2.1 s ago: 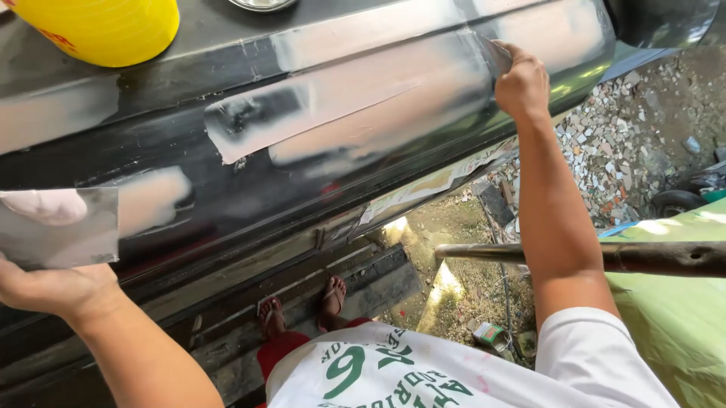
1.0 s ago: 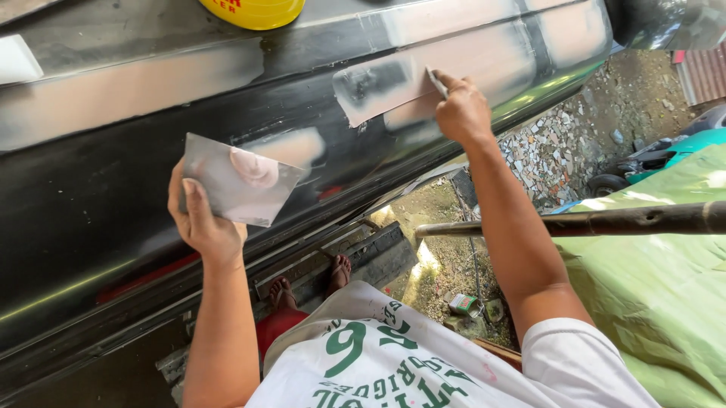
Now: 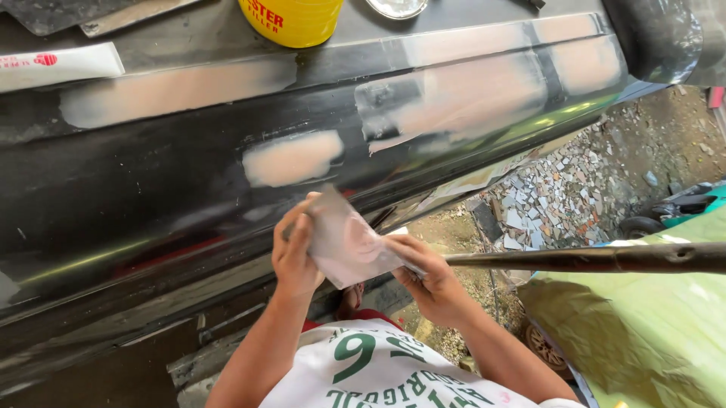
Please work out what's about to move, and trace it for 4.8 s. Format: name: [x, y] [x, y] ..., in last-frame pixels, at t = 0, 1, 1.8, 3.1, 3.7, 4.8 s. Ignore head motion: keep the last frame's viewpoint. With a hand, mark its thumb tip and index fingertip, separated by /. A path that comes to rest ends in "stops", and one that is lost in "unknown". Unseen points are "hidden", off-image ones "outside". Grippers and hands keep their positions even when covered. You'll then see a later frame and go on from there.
square metal putty spreader: [346, 240] [292, 238] [273, 245] [272, 229] [259, 240] [482, 234]
square metal putty spreader: [405, 261] [493, 100] [487, 125] [436, 132] [438, 124] [569, 242]
left hand: [304, 212]/[324, 209] [251, 230]/[274, 219] [231, 235]/[241, 250] [238, 219]/[258, 205] [253, 233]/[234, 221] [474, 229]/[475, 212]
right hand: [393, 269]/[380, 243] [512, 117]/[498, 87] [484, 132]/[482, 112] [446, 156]/[436, 122] [446, 145]/[440, 116] [597, 268]/[551, 251]

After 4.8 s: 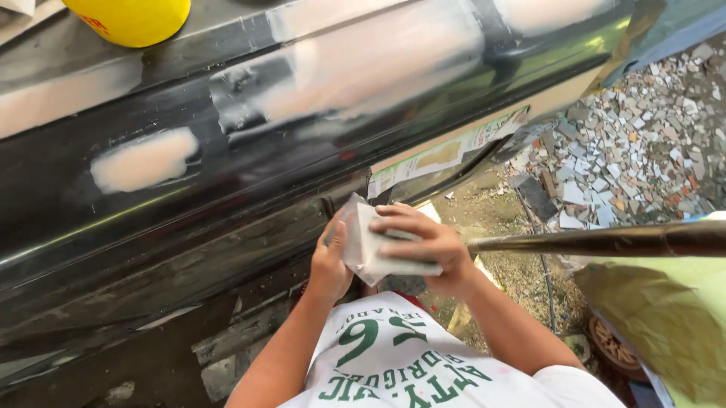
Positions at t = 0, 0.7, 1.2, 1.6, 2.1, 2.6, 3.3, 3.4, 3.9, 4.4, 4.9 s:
square metal putty spreader: [356, 232] [245, 230] [207, 228] [260, 214] [375, 188] [386, 196] [486, 114] [473, 96] [498, 51] [425, 117] [404, 156]
square metal putty spreader: [395, 243] [426, 92] [298, 144] [337, 246] [416, 205] [427, 211] [507, 155] [532, 136] [553, 61] outside outside
left hand: [341, 227]/[353, 207] [191, 225]/[210, 185] [164, 215]/[177, 192] [220, 195]/[240, 169] [373, 247]/[388, 199] [380, 188]/[398, 171] [474, 85]/[482, 97] [453, 70]/[463, 78] [489, 50]/[486, 27] [403, 125]/[383, 107] [383, 163]/[367, 147]
right hand: [419, 276]/[380, 254] [433, 108]/[429, 74] [315, 169]/[297, 131] [345, 251]/[333, 233] [421, 194]/[415, 181] [422, 237]/[411, 217] [520, 140]/[510, 129] [539, 141]/[539, 118] [573, 78]/[542, 57] outside outside

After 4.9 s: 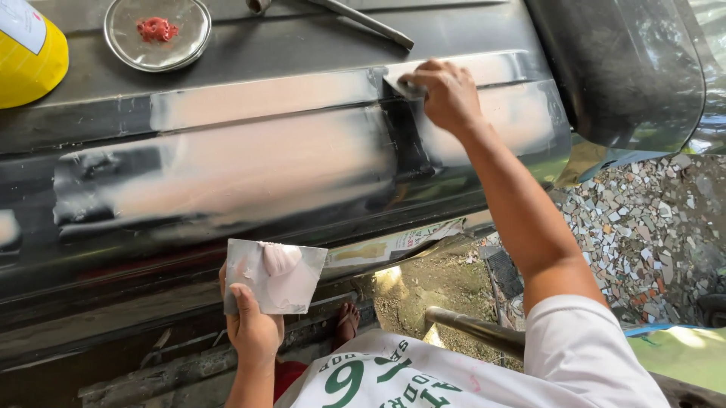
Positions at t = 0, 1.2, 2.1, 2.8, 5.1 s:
square metal putty spreader: [273, 275] [322, 234] [302, 203] [291, 246] hidden
square metal putty spreader: [406, 79] [478, 71] [491, 77] [455, 80] [522, 58]
left hand: [236, 287]/[234, 257] [284, 236]/[287, 208] [263, 211]/[260, 178] [256, 254]/[256, 226] unknown
right hand: [434, 90]/[403, 77] [507, 81]/[476, 61] [515, 86]/[481, 70] [481, 86]/[453, 71] [531, 56]/[518, 55]

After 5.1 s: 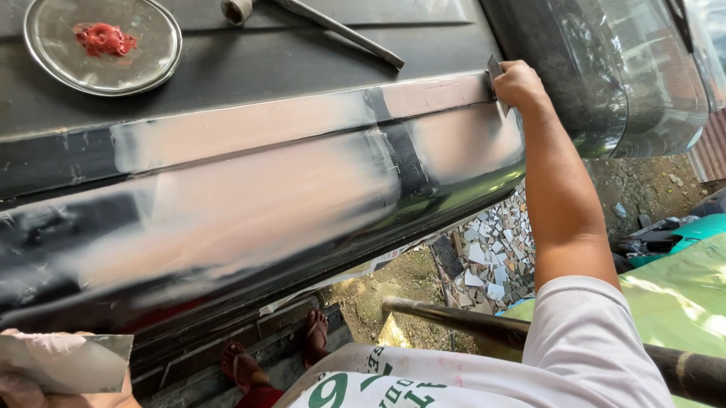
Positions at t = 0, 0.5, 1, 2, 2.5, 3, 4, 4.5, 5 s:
square metal putty spreader: hidden [65, 366] [69, 362] [308, 351] [422, 284] [482, 309] [342, 322] [331, 314] [326, 323]
square metal putty spreader: [497, 83] [498, 76] [474, 85] [489, 239] [484, 298] [543, 245] [536, 68] [518, 89] [479, 90]
right hand: [507, 83]/[493, 79] [507, 83]/[499, 78] [472, 89]/[465, 70] [460, 227]/[460, 216] [477, 319]/[473, 310] [544, 237]/[535, 200] [536, 73]/[546, 72] [536, 101]/[520, 88] [498, 98]/[482, 90]

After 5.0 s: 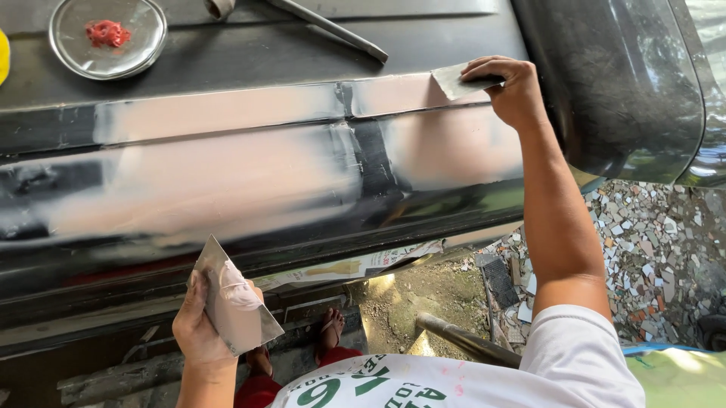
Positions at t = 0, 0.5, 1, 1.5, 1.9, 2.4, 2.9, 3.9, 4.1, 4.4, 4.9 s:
square metal putty spreader: [234, 299] [213, 312] [325, 263] [294, 262] [244, 299] [240, 297] [213, 317] [234, 273] [243, 279] [207, 297] [193, 311]
square metal putty spreader: [463, 80] [390, 76] [365, 153] [518, 105] [532, 74] [465, 72] [389, 74] [354, 266] [344, 288] [368, 97] [358, 114]
left hand: [200, 278]/[212, 273] [175, 295]/[194, 290] [311, 227]/[320, 224] [274, 226]/[288, 232] [218, 272]/[227, 280] [214, 275]/[225, 276] [183, 298]/[195, 304] [184, 261]/[208, 252] [188, 265]/[209, 260] [153, 294]/[176, 268] [143, 302]/[172, 288]
right hand: [488, 91]/[463, 79] [413, 78]/[390, 77] [379, 159]/[371, 99] [526, 125]/[534, 106] [542, 76]/[551, 52] [474, 74]/[479, 40] [399, 74]/[399, 34] [373, 285]/[355, 273] [351, 281]/[348, 282] [386, 103]/[364, 91] [384, 119]/[362, 114]

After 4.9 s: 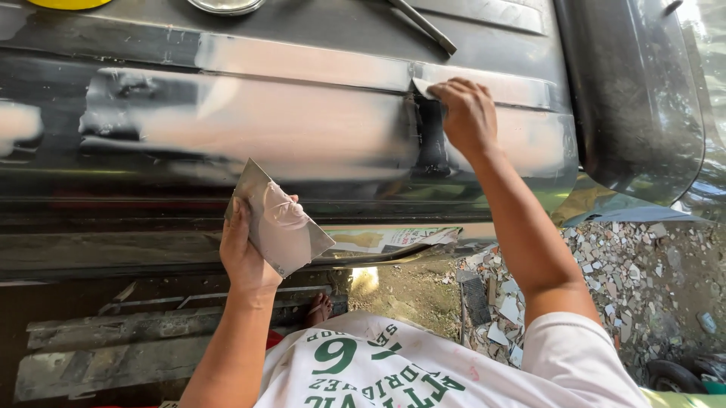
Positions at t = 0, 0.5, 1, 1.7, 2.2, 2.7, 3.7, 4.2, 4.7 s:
square metal putty spreader: [277, 221] [323, 223] [196, 271] outside outside outside outside outside outside
square metal putty spreader: [427, 88] [389, 237] [258, 222] [5, 241] outside outside outside outside outside
left hand: [239, 203]/[262, 197] [285, 205]/[298, 198] [216, 314]/[201, 255] outside outside outside outside outside outside
right hand: [449, 97]/[431, 89] [400, 242]/[388, 223] [273, 216]/[263, 207] [2, 225]/outside outside outside outside outside outside

